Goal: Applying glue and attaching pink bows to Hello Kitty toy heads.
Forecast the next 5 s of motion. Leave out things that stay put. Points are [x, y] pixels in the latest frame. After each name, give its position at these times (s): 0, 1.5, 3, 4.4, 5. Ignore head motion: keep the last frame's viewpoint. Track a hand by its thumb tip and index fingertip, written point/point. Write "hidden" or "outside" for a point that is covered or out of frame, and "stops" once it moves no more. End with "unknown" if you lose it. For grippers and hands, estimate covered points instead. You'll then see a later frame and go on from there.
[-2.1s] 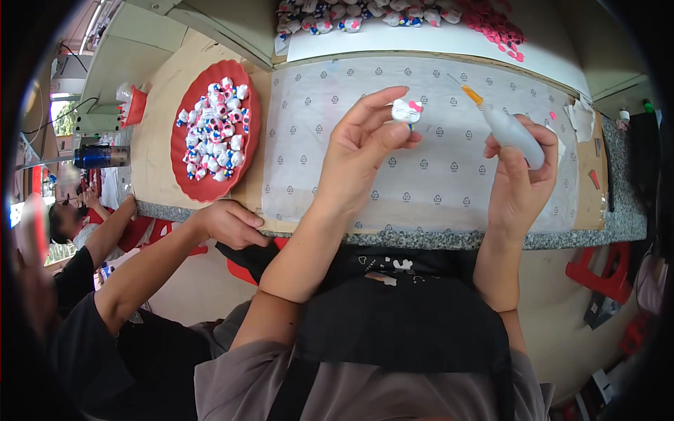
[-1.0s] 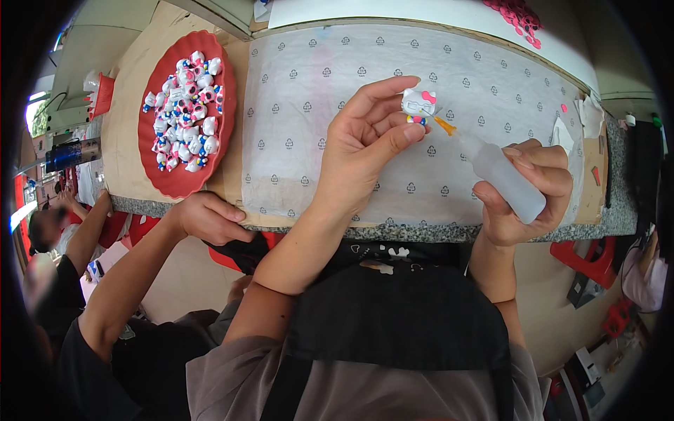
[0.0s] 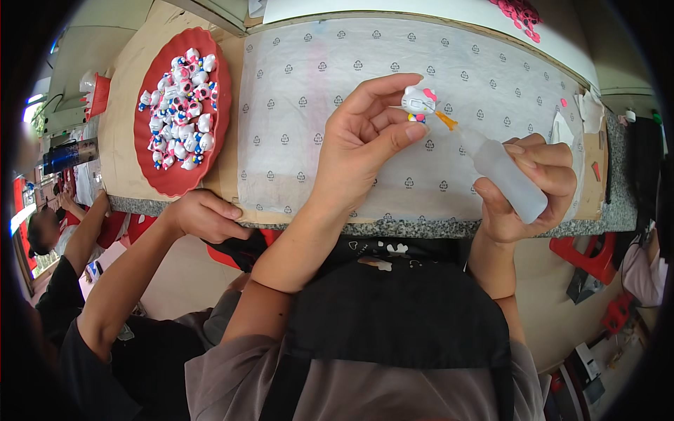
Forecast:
translucent glue bottle with orange nozzle: [502, 175] [524, 18] [491, 144] [498, 156] [497, 157]
white Hello Kitty figurine: [419, 103] [386, 88] [429, 124] [446, 138] [446, 150]
left hand: [423, 130]/[415, 80] [396, 114]/[376, 65] [427, 144]/[427, 109] [438, 148]/[442, 127] [440, 166]/[447, 139]
right hand: [460, 184]/[520, 164] [519, 20]/[527, 14] [444, 140]/[459, 124] [451, 148]/[457, 129] [449, 160]/[461, 139]

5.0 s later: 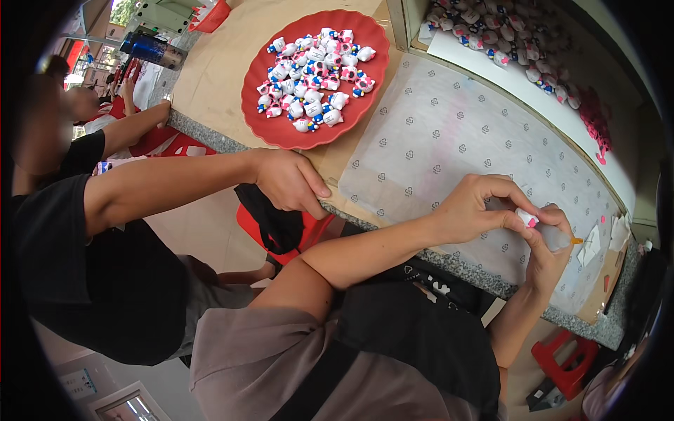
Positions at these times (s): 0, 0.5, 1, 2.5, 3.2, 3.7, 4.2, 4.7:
translucent glue bottle with orange nozzle: [555, 238] [570, 235] [566, 237] [556, 241] [547, 244] stops
left hand: [521, 228]/[533, 212] [515, 101]/[526, 76] [571, 107]/[571, 101] [508, 188]/[512, 153] [508, 190]/[512, 156] [509, 191]/[514, 159] stops
right hand: [524, 228]/[537, 216] [547, 226]/[570, 194] [551, 221]/[566, 196] [530, 242]/[570, 238] [517, 238]/[561, 238] stops

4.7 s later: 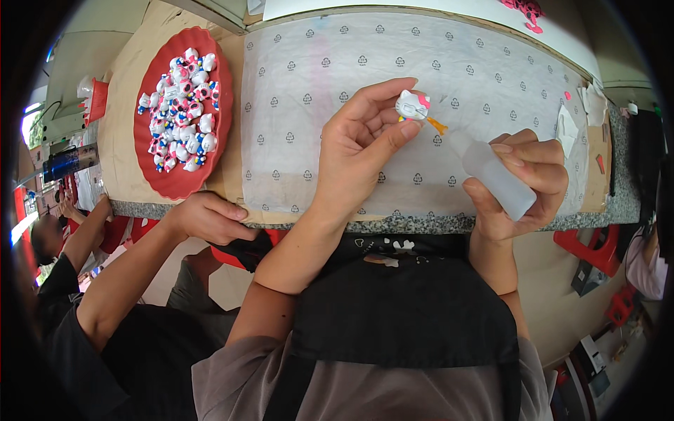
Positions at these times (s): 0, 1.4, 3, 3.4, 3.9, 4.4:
translucent glue bottle with orange nozzle: [493, 175] [556, 134] [492, 149] [492, 153] [498, 151] [504, 157]
white Hello Kitty figurine: [412, 106] [405, 101] [440, 142] [441, 136] [445, 139] [452, 145]
tiny pink toy sunglasses: hidden [513, 106] [439, 155] [436, 147] hidden hidden
left hand: [417, 127]/[409, 82] [408, 121]/[398, 78] [428, 153]/[436, 124] [432, 150]/[440, 119] [439, 153]/[444, 128] [444, 155]/[451, 136]
right hand: [448, 178]/[509, 160] [512, 114]/[515, 97] [440, 158]/[447, 130] [444, 153]/[444, 125] [450, 153]/[453, 126] [452, 155]/[460, 133]

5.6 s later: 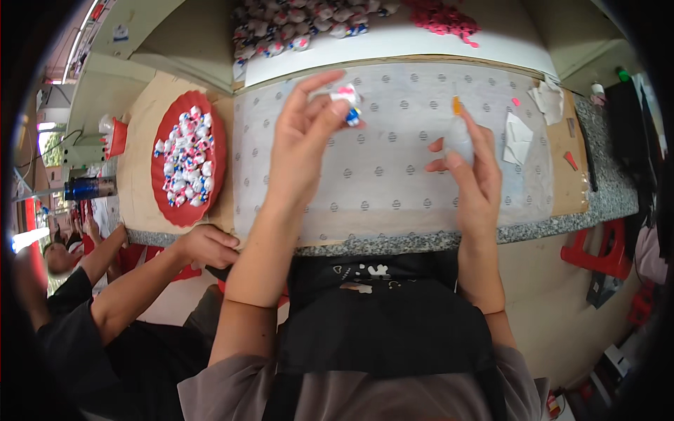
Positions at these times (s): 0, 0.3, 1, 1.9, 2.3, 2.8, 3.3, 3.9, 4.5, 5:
translucent glue bottle with orange nozzle: [459, 140] [471, 136] [411, 180] [409, 181] [407, 182] [403, 188] [452, 161] [494, 41] [410, 162] [410, 160]
white Hello Kitty figurine: [347, 102] [345, 139] [348, 143] [351, 144] [353, 146] [352, 148] [328, 139] [332, 139] [354, 149] [356, 154]
left hand: [347, 99]/[349, 77] [350, 152]/[345, 119] [355, 162]/[345, 125] [359, 163]/[349, 124] [363, 167]/[352, 125] [362, 168]/[351, 128] [333, 152]/[323, 119] [338, 154]/[326, 120] [358, 169]/[352, 136] [358, 171]/[353, 142]
right hand: [455, 153]/[457, 112] [459, 150]/[478, 128] [382, 199]/[421, 166] [381, 197]/[418, 167] [379, 198]/[414, 168] [378, 203]/[408, 174] [424, 174]/[462, 141] [476, 45]/[484, 38] [369, 167]/[373, 161] [371, 164]/[379, 157]

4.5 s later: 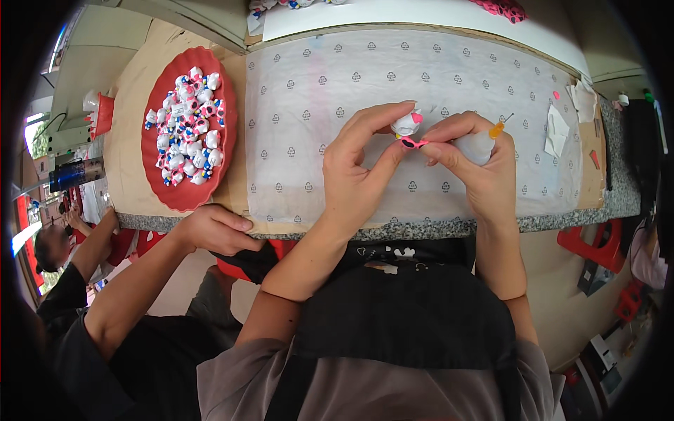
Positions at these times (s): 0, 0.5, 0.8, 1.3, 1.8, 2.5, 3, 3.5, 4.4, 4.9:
translucent glue bottle with orange nozzle: [476, 146] [473, 144] [465, 146] [471, 147] [465, 142] [467, 143] [503, 165] [493, 159] [510, 126] [480, 162]
white Hello Kitty figurine: [408, 123] [412, 129] [417, 136] [420, 141] [413, 129] [417, 139] [182, 121] hidden hidden hidden
left hand: [409, 146]/[408, 108] [413, 149]/[412, 116] [410, 152]/[407, 119] [412, 155]/[416, 127] [412, 147]/[412, 116] [415, 150]/[418, 131] [220, 122]/[185, 107] outside [386, 120]/[369, 78] [392, 126]/[377, 84]
right hand: [429, 146]/[433, 140] [429, 143]/[437, 136] [419, 156]/[425, 127] [423, 159]/[423, 129] [423, 146]/[421, 120] [428, 151]/[428, 131] [457, 157]/[465, 118] [461, 158]/[474, 120] [498, 144]/[524, 115] [439, 176]/[494, 148]

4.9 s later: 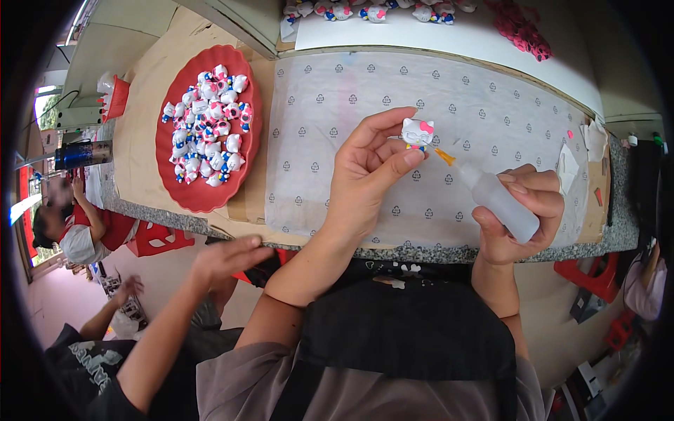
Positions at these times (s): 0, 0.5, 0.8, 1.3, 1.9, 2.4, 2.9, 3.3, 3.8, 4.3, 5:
translucent glue bottle with orange nozzle: [498, 202] [491, 206] [494, 204] [491, 205] [485, 206] [518, 190] [523, 42] [532, 136] [497, 175] [493, 169] [485, 180]
white Hello Kitty figurine: [417, 134] [415, 135] [415, 135] [420, 136] [421, 141] [399, 132] [394, 128] [402, 131] [428, 144] [433, 151] [440, 169]
tiny pink toy sunglasses: hidden hidden hidden hidden hidden hidden hidden [496, 122] [439, 166] [437, 160] [439, 178]
left hand: [420, 156]/[408, 112] [421, 158]/[408, 115] [419, 157]/[409, 113] [424, 158]/[413, 114] [429, 166]/[421, 122] [407, 152]/[395, 111] [402, 148]/[388, 106] [409, 154]/[396, 109] [431, 169]/[428, 129] [434, 172]/[434, 137] [433, 181]/[438, 155]
right hand: [459, 210]/[513, 192] [453, 213]/[506, 194] [456, 209]/[511, 196] [453, 210]/[507, 195] [447, 212]/[498, 196] [488, 196]/[527, 172] [519, 44]/[529, 34] [496, 129]/[496, 116] [454, 170]/[459, 161] [450, 165]/[455, 159] [440, 183]/[447, 155]

